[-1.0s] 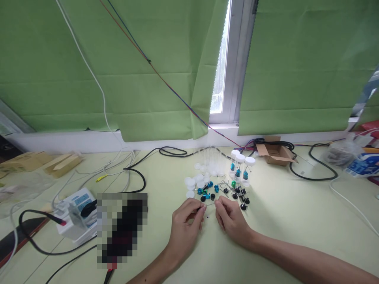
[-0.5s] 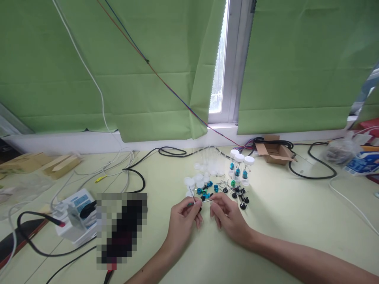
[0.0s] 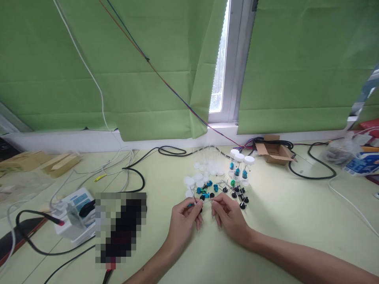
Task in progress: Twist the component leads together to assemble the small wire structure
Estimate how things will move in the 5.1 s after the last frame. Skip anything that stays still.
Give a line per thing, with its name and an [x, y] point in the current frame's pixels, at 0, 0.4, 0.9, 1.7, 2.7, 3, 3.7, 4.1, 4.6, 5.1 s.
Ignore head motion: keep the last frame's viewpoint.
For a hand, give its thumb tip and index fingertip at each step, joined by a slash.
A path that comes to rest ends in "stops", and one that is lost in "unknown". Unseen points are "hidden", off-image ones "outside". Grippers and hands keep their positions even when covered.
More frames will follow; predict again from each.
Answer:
black component with wire leads: [201, 206] [204, 208] [207, 210] [200, 206] [202, 207] [204, 207] [205, 207] [202, 206] stops
left hand: [204, 203]/[204, 209] [206, 207]/[207, 213] [207, 212]/[210, 219] [204, 203]/[205, 209] [205, 207]/[206, 214] [205, 209]/[206, 217] [204, 211]/[209, 215] [204, 208]/[208, 207] [204, 203]/[204, 207] [204, 203]/[204, 207]
right hand: [214, 202]/[214, 208] [214, 200]/[219, 212] [215, 199]/[222, 216] [213, 202]/[211, 200] [213, 202]/[222, 219] [213, 201]/[222, 220] [212, 200]/[222, 220] [212, 199]/[221, 218] [211, 198]/[220, 218] [212, 199]/[218, 217]

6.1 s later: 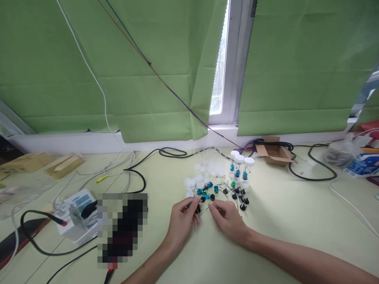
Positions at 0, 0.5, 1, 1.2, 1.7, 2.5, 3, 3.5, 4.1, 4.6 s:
left hand: [200, 198]/[201, 210] [202, 200]/[202, 211] [203, 201]/[203, 210] [204, 203]/[204, 209] [205, 204]/[205, 204] [209, 209]/[208, 209] [209, 210]/[210, 212] stops
right hand: [210, 204]/[221, 218] [208, 208]/[220, 220] [207, 217]/[214, 225] [208, 218]/[214, 226] [208, 214]/[215, 224] [207, 209]/[214, 222] [207, 211]/[214, 225] stops

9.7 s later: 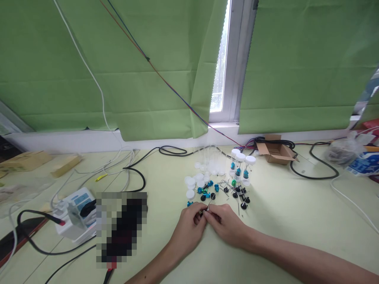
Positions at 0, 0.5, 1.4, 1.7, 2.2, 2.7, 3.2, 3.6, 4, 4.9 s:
left hand: [206, 214]/[214, 212] [206, 214]/[214, 212] [206, 214]/[215, 213] [206, 213]/[215, 212] [206, 214]/[215, 213] [206, 215]/[215, 213] [206, 214]/[215, 213] [206, 214]/[215, 212] [207, 212]/[213, 217] [211, 215]/[215, 221]
right hand: [207, 213]/[208, 224] [207, 213]/[209, 224] [207, 213]/[209, 225] [207, 213]/[211, 225] [207, 213]/[212, 225] [207, 214]/[212, 224] [208, 214]/[212, 224] [208, 214]/[210, 225] [209, 210]/[215, 221] [213, 203]/[214, 211]

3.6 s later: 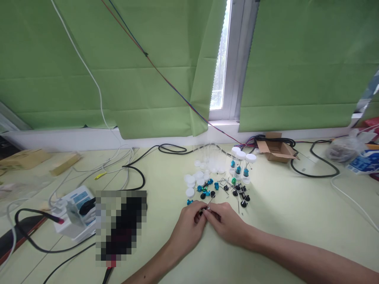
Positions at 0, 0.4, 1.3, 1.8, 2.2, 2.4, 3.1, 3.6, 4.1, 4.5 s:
black component with wire leads: [205, 208] [205, 209] [207, 212] [207, 211] [207, 213] [207, 212] [196, 204] stops
left hand: [206, 212]/[215, 210] [207, 210]/[212, 215] [211, 213]/[215, 219] [209, 212]/[215, 217] [210, 214]/[216, 220] [210, 214]/[216, 219] [199, 194]/[201, 202] [200, 194]/[202, 201] [197, 192]/[199, 201] [201, 193]/[201, 199]
right hand: [207, 212]/[210, 223] [209, 208]/[215, 220] [213, 202]/[214, 209] [215, 205]/[211, 204] [215, 204]/[216, 211] [214, 203]/[215, 210] [209, 213]/[205, 212] [213, 203]/[204, 197] [208, 208]/[198, 200] [208, 212]/[199, 208]

